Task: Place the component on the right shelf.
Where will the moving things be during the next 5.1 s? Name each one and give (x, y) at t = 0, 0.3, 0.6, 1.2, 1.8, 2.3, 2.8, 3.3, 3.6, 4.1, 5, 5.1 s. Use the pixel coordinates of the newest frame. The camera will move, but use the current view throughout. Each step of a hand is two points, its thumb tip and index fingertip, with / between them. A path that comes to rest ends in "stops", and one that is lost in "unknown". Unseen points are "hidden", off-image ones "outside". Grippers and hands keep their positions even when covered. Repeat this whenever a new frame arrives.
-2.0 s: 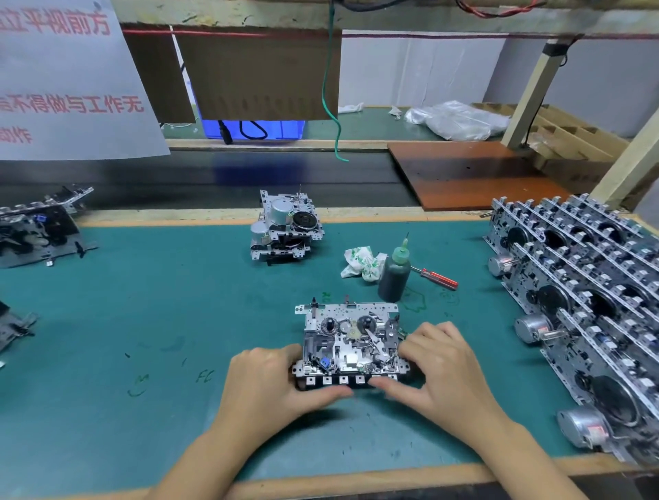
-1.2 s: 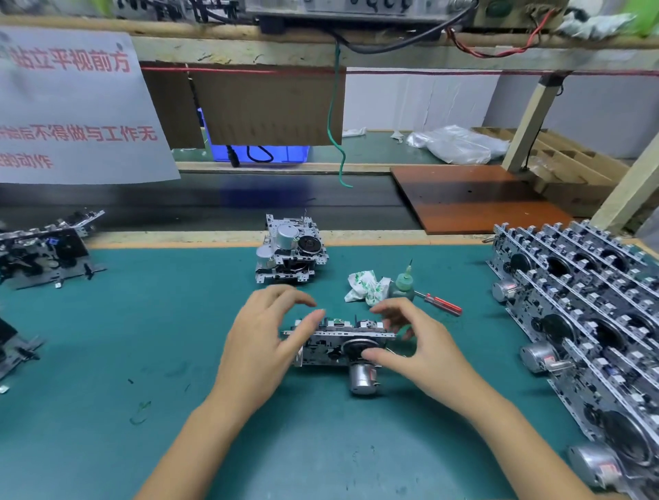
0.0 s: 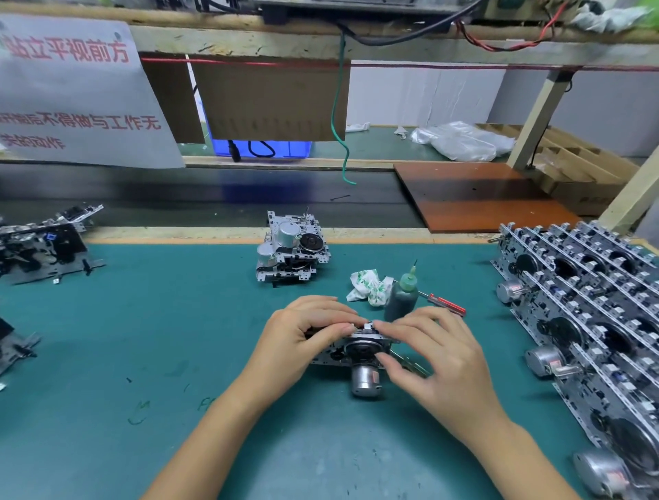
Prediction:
metal cassette mechanism with motor: (348, 349) (350, 349) (352, 350) (349, 349) (353, 348) (348, 352) (463, 323) (543, 286) (499, 276) (487, 275) stops
left hand: (353, 323)/(369, 312) (352, 325)/(369, 315) (352, 324)/(370, 312) (355, 323)/(371, 317) (354, 324)/(370, 316) (355, 330)/(349, 328) (507, 293)/(473, 286) (567, 255)/(553, 237) (502, 231)/(499, 228) (497, 236)/(487, 232) (477, 233)/(483, 226) (442, 231)/(449, 228)
right hand: (379, 344)/(378, 321) (395, 343)/(392, 313) (392, 361)/(393, 354) (354, 354)/(356, 324) (379, 364)/(390, 359) (351, 328)/(369, 315) (499, 296)/(549, 308) (559, 257)/(593, 284) (506, 241)/(520, 246) (495, 244)/(509, 254) (481, 233)/(488, 224) (442, 235)/(446, 227)

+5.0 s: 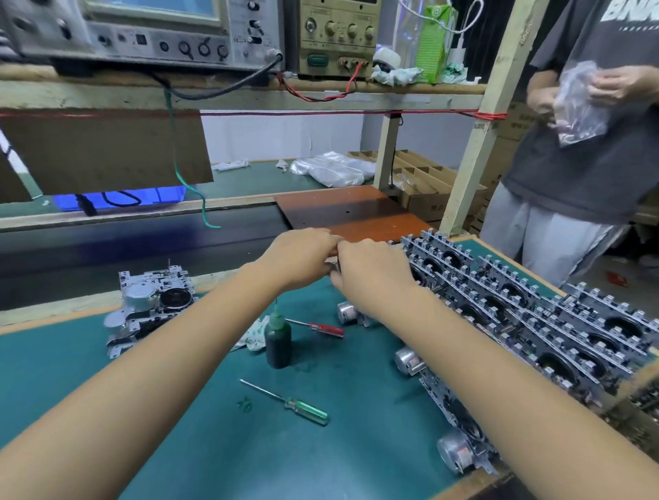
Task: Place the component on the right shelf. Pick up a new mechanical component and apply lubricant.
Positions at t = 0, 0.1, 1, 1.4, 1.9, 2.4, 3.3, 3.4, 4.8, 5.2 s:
metal cassette mechanism with motor: hidden hidden outside outside (126, 444) (131, 434) (144, 448) (156, 443) (134, 404) (133, 403)
green-handled screwdriver: (287, 403) (287, 403) (287, 403) (287, 403) (287, 403) (287, 403) hidden hidden (259, 418) (261, 422)
left hand: (333, 259)/(339, 251) (296, 265)/(304, 260) outside outside outside/(171, 376) (194, 494)/(162, 368) outside/(157, 370) outside/(135, 367) (143, 368)/(213, 373) (144, 366)/(212, 372)
right hand: (331, 260)/(338, 249) (291, 271)/(297, 261) outside outside (224, 469)/(238, 429) (269, 395)/(263, 388) (219, 477)/(201, 360) (217, 468)/(201, 375) (205, 400)/(226, 433) (208, 402)/(229, 431)

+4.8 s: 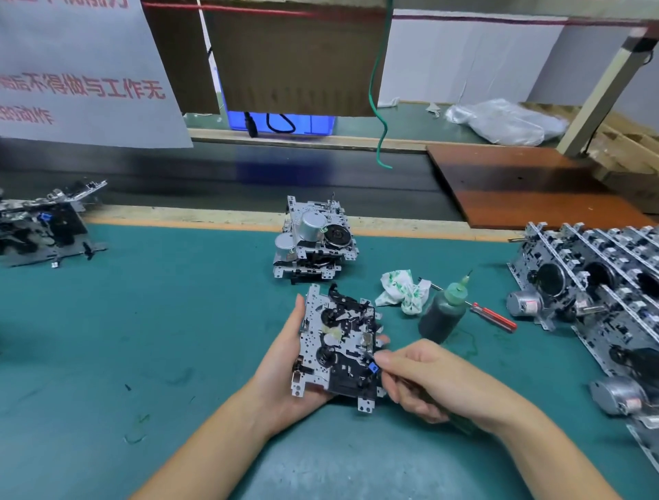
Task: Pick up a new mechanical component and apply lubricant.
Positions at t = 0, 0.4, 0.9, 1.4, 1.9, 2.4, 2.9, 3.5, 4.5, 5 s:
metal cassette mechanism with motor: (338, 346) (337, 346) (342, 347) (344, 347) (338, 329) (335, 343) (341, 353) (340, 353) (340, 354) (343, 360)
green-handled screwdriver: (427, 397) (429, 402) (435, 398) (441, 405) (441, 380) (436, 377) stops
dark lubricant bottle with green nozzle: (444, 312) (444, 312) (444, 312) (444, 312) (444, 312) (440, 314) (473, 306) (453, 316) (474, 306) (439, 311)
left hand: (307, 297)/(371, 326) (309, 296)/(370, 325) (315, 293)/(372, 325) (315, 294)/(370, 326) (285, 281)/(363, 321) (305, 294)/(365, 319) (318, 306)/(373, 329) (317, 306)/(372, 332) (315, 305)/(371, 331) (320, 296)/(376, 338)
right hand: (368, 353)/(393, 399) (369, 356)/(394, 397) (368, 348)/(416, 400) (371, 351)/(428, 396) (401, 327)/(406, 369) (411, 325)/(440, 306) (469, 294)/(466, 305) (453, 296)/(438, 311) (469, 295)/(451, 295) (425, 313)/(468, 286)

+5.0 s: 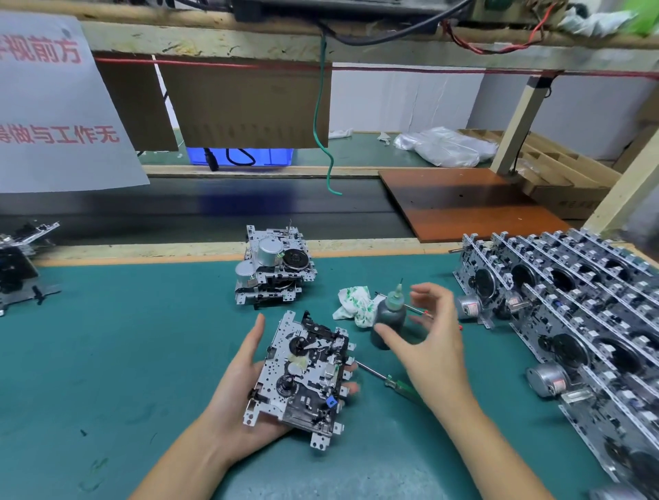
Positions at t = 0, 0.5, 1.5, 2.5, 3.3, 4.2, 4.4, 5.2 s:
metal cassette mechanism with motor: (304, 376) (324, 428) (340, 404) (344, 409) (343, 417) (330, 436) (330, 431) (346, 430)
left hand: (277, 317)/(335, 352) (283, 324)/(301, 415) (333, 476)/(266, 466) (343, 473)/(273, 469) (341, 490)/(270, 485) (272, 400)/(253, 477) (281, 409)/(254, 435) (347, 400)/(367, 380)
right hand: (378, 324)/(410, 294) (364, 463)/(392, 414) (370, 453)/(411, 440) (373, 461)/(417, 450) (373, 465)/(418, 453) (375, 402)/(409, 454) (371, 424)/(401, 416) (355, 444)/(351, 394)

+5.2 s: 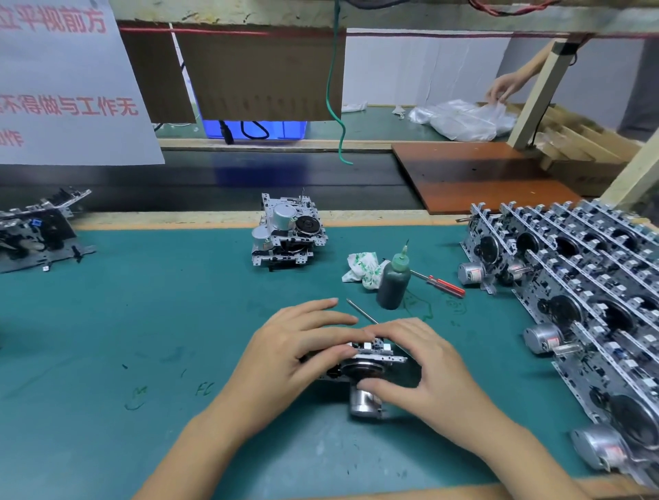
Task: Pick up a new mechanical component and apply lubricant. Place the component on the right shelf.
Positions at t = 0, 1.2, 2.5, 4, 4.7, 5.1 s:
metal cassette mechanism with motor: (350, 366) (353, 364) (649, 241) hidden hidden hidden
left hand: (351, 339)/(370, 326) (355, 339)/(376, 312) outside (274, 328)/(277, 331) outside outside
right hand: (358, 377)/(356, 339) (375, 387)/(373, 355) outside (259, 323)/(271, 326) outside outside

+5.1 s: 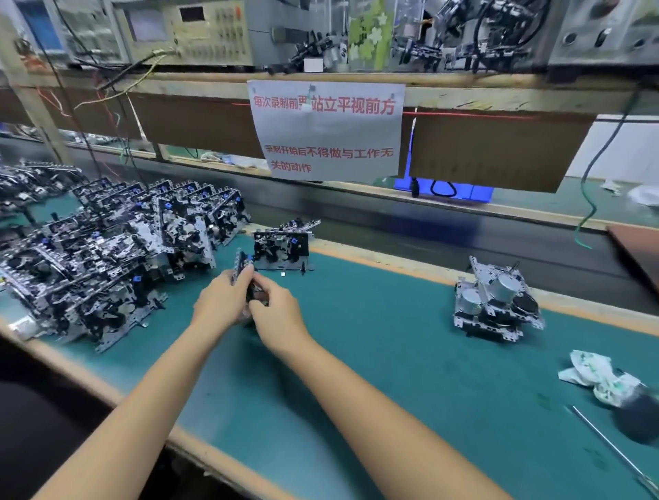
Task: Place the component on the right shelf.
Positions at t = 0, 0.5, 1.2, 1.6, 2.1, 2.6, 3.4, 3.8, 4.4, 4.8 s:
metal cassette mechanism with motor: (248, 287) (587, 355) outside outside outside outside (626, 401) (601, 397) (595, 390) (610, 390)
green-handled screwdriver: (630, 466) (630, 466) (630, 466) (630, 466) (630, 466) (630, 466) (635, 470) (657, 466) (619, 477) (633, 482)
left hand: (251, 265)/(250, 283) (486, 370)/(497, 342) outside/(546, 410) outside/(555, 415) outside/(551, 413) (588, 444)/(542, 367) (506, 332)/(554, 369) (486, 338)/(553, 383) (498, 351)/(559, 389) (502, 351)/(564, 386)
right hand: (256, 307)/(247, 272) (563, 404)/(508, 380) outside outside outside/(583, 409) outside/(587, 421) (625, 446)/(628, 443) (598, 416)/(615, 456) (563, 423)/(592, 473) (577, 413)/(609, 464)

